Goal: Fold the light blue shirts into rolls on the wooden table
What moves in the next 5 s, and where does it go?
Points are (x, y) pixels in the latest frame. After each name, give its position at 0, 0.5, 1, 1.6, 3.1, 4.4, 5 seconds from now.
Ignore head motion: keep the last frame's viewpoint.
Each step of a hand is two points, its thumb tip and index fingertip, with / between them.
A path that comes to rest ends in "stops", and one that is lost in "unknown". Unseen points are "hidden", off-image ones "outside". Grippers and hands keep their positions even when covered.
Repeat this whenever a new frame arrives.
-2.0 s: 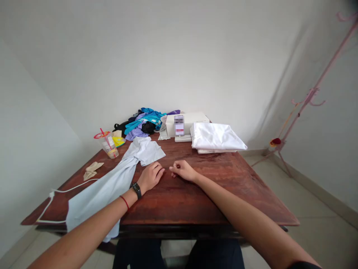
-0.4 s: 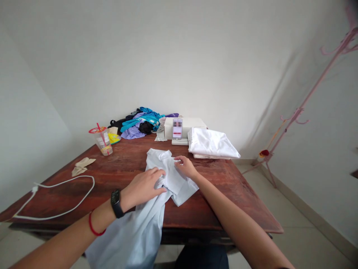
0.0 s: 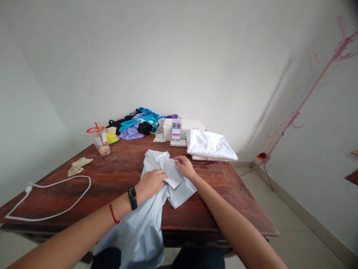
light blue short-sleeved shirt: (150, 207) (137, 196) (124, 204) (130, 206) (139, 194) (138, 194) (131, 201)
left hand: (162, 180)/(168, 180) (114, 156)/(115, 154) unknown
right hand: (176, 160)/(174, 160) (173, 166)/(174, 159) (172, 169)/(175, 161) (177, 166)/(177, 161) (160, 187)/(159, 172) stops

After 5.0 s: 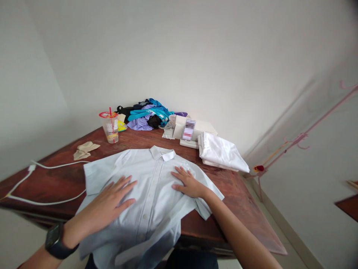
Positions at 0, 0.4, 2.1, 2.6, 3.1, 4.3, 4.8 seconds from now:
light blue short-sleeved shirt: (145, 200) (145, 207) (150, 206) (145, 197) (148, 194) (146, 191) (146, 192)
left hand: (131, 200)/(136, 183) (136, 211)/(141, 192) (142, 210)/(145, 191) (186, 209)/(189, 193) (189, 214)/(187, 186) (201, 198)/(191, 174) (204, 215)/(200, 195)
right hand: (172, 187)/(172, 173) (168, 249)/(161, 235) (212, 198)/(213, 189) (216, 187)/(220, 191) (218, 179)/(216, 182) (197, 173)/(196, 164) (178, 174)/(180, 163)

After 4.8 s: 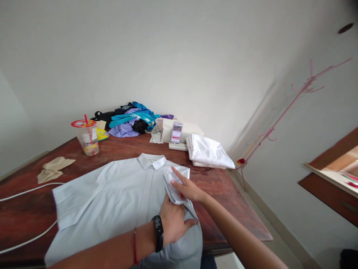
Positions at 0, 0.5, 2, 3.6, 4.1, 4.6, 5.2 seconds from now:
light blue short-sleeved shirt: (137, 207) (136, 207) (133, 236) (131, 212) (131, 207) (131, 205) (135, 204)
left hand: (201, 220)/(194, 199) (185, 228)/(185, 204) (167, 190)/(169, 181) (138, 189)/(135, 169) (158, 219)/(175, 206) (169, 248)/(171, 253) (147, 178)/(152, 182)
right hand: (171, 181)/(172, 168) (189, 183)/(185, 182) (179, 220)/(174, 206) (172, 166)/(171, 168) (168, 168)/(169, 167) (168, 161)/(169, 160) (154, 149)/(153, 142)

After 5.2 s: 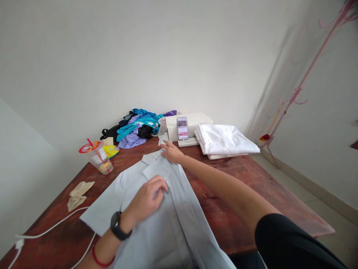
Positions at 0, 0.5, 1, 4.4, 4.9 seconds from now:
light blue short-sleeved shirt: (157, 217) (155, 209) (149, 205) (159, 206) (159, 206)
left hand: (161, 189)/(167, 192) (166, 158)/(163, 153) unknown
right hand: (163, 153)/(160, 146) (200, 221)/(192, 200) (206, 232)/(196, 201) (238, 230)/(218, 219) (237, 239)/(219, 223)

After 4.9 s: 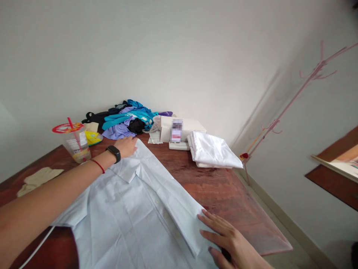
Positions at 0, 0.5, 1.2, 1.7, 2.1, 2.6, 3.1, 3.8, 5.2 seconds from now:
light blue short-sleeved shirt: (137, 208) (137, 205) (136, 213) (141, 213) (141, 214) (136, 213) (137, 218) (138, 210) (160, 212)
left hand: (139, 150)/(138, 143) (154, 163)/(147, 149) (155, 164)/(155, 155) (142, 193)/(145, 184) (139, 190)/(143, 187) (134, 189)/(138, 178) (133, 185)/(133, 177) (128, 186)/(126, 177) unknown
right hand: (213, 251)/(198, 233) (184, 236)/(175, 206) (185, 241)/(177, 210) (188, 238)/(180, 210) (188, 245)/(181, 210) (188, 244)/(181, 211) (184, 268)/(178, 215) unknown

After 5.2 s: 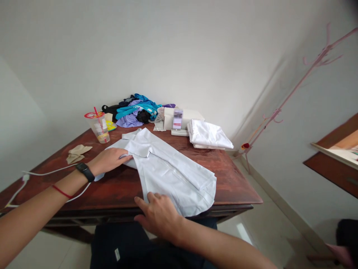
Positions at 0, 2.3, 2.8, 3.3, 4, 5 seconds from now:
light blue short-sleeved shirt: (162, 170) (169, 166) (169, 169) stops
right hand: (135, 223)/(138, 200) (204, 175)/(205, 181) (215, 169)/(219, 176) (218, 173)/(219, 178) (218, 170)/(220, 176) unknown

